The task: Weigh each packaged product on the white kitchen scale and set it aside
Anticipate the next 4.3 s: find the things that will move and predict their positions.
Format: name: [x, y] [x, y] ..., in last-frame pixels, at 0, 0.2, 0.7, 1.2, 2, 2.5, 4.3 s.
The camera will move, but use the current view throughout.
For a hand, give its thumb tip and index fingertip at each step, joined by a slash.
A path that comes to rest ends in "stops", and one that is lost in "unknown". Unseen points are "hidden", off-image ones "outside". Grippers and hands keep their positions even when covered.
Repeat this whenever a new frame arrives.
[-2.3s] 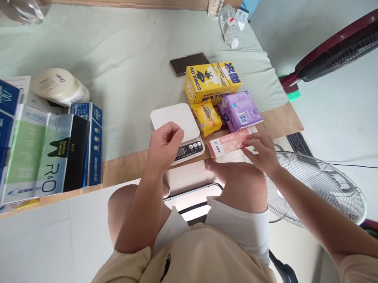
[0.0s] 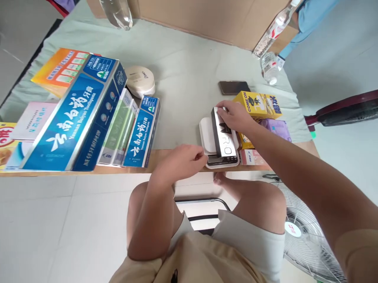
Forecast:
black and white R&O toothpaste box: [224, 134] [223, 133] [224, 132] [237, 135] [274, 157] [272, 155] [268, 153]
blue Yunnan Baiyao toothpaste box: [76, 114] [76, 114] [76, 114] [76, 114] hidden hidden [328, 182]
left hand: [203, 158]/[192, 165] [206, 155]/[201, 165] [217, 150]/[215, 155] [220, 131]/[217, 129] [265, 172]/[251, 154] [271, 181]/[250, 155] [275, 217]/[293, 178]
right hand: [216, 110]/[214, 109] [233, 107]/[228, 103] [223, 157]/[230, 143] [248, 159]/[254, 144] [282, 167]/[297, 155] [276, 163]/[290, 154] [372, 171]/[351, 143]

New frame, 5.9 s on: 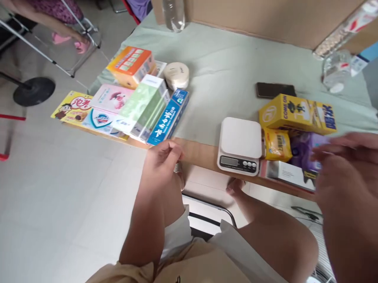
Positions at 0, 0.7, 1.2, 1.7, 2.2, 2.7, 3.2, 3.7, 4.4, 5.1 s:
blue Yunnan Baiyao toothpaste box: [168, 117] [173, 123] outside outside outside outside outside stops
green toothpaste box: [139, 105] [139, 105] hidden hidden hidden hidden hidden [144, 103] [239, 125] [251, 129]
left hand: [178, 148]/[179, 158] [155, 140]/[156, 162] [312, 241]/[304, 253] outside/[374, 217] [360, 216]/[354, 203] [361, 224]/[357, 217] [225, 162]/[231, 160] [140, 131]/[124, 109] [219, 147]/[223, 127] [236, 154]/[232, 129]
right hand: [311, 145]/[324, 136] [180, 98]/[188, 92] outside outside outside outside unknown

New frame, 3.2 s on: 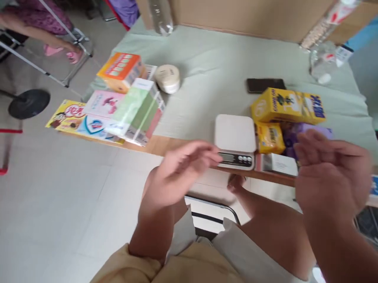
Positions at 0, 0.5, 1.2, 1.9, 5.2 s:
green toothpaste box: hidden [134, 107] [229, 121] [242, 124] [276, 158]
green toothpaste box: [142, 117] [142, 117] [142, 117] [142, 117] [154, 119]
left hand: [213, 155]/[219, 153] [134, 134]/[116, 114] [211, 143]/[214, 124] [230, 150]/[223, 126] unknown

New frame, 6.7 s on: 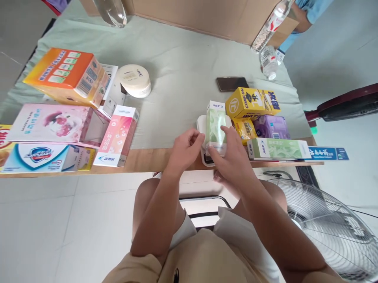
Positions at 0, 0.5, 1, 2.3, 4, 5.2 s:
green toothpaste box: [282, 149] [282, 149] [282, 149] [258, 141] [278, 149] [278, 149]
green toothpaste box: [216, 127] [222, 130] [349, 174] [344, 148] [339, 151] [339, 151]
pink toothpaste box: [117, 136] [117, 136] [117, 136] [117, 136] [117, 136] [212, 128]
left hand: [203, 134]/[200, 143] [211, 126]/[203, 123] [347, 183]/[336, 148] [302, 154]/[307, 135] [191, 144]/[189, 146] [199, 147]/[195, 169]
right hand: [206, 148]/[217, 128] [223, 164]/[225, 137] [341, 195]/outside [349, 161]/[352, 137] outside [208, 112]/[210, 103]

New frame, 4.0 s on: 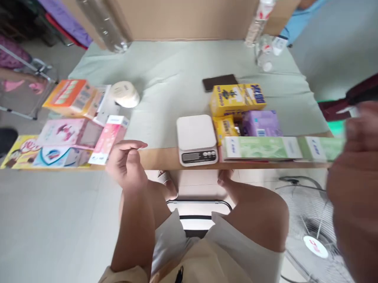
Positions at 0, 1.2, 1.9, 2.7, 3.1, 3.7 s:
pink toothpaste box: [109, 139] [180, 130] [183, 133] [184, 124] [266, 134] [271, 139]
left hand: [135, 146]/[140, 148] [153, 149]/[155, 169] [164, 146]/[173, 147] [160, 151]/[162, 143] [229, 128]/[228, 126] [234, 124]/[237, 123]
right hand: [342, 139]/[333, 109] [179, 114]/[180, 106] [193, 181]/[186, 170] [192, 192]/[180, 168] [295, 150]/[318, 115] [296, 151]/[305, 126]

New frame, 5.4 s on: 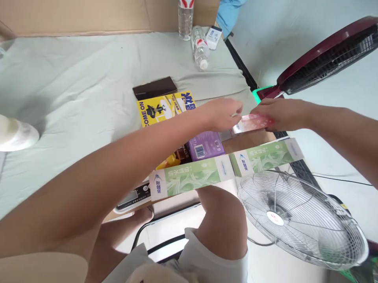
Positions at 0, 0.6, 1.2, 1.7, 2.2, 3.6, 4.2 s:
pink toothpaste box: [251, 123] [246, 136] [245, 141] stops
cream Dove bottle: [17, 134] [17, 134] [17, 134] [17, 134] [15, 140] [122, 163] [114, 118]
left hand: [236, 121]/[238, 119] [227, 138]/[233, 135] [224, 125]/[222, 133] outside outside [109, 195]/[97, 143] [148, 166]/[90, 76]
right hand: [247, 112]/[242, 113] [258, 126]/[254, 130] unknown

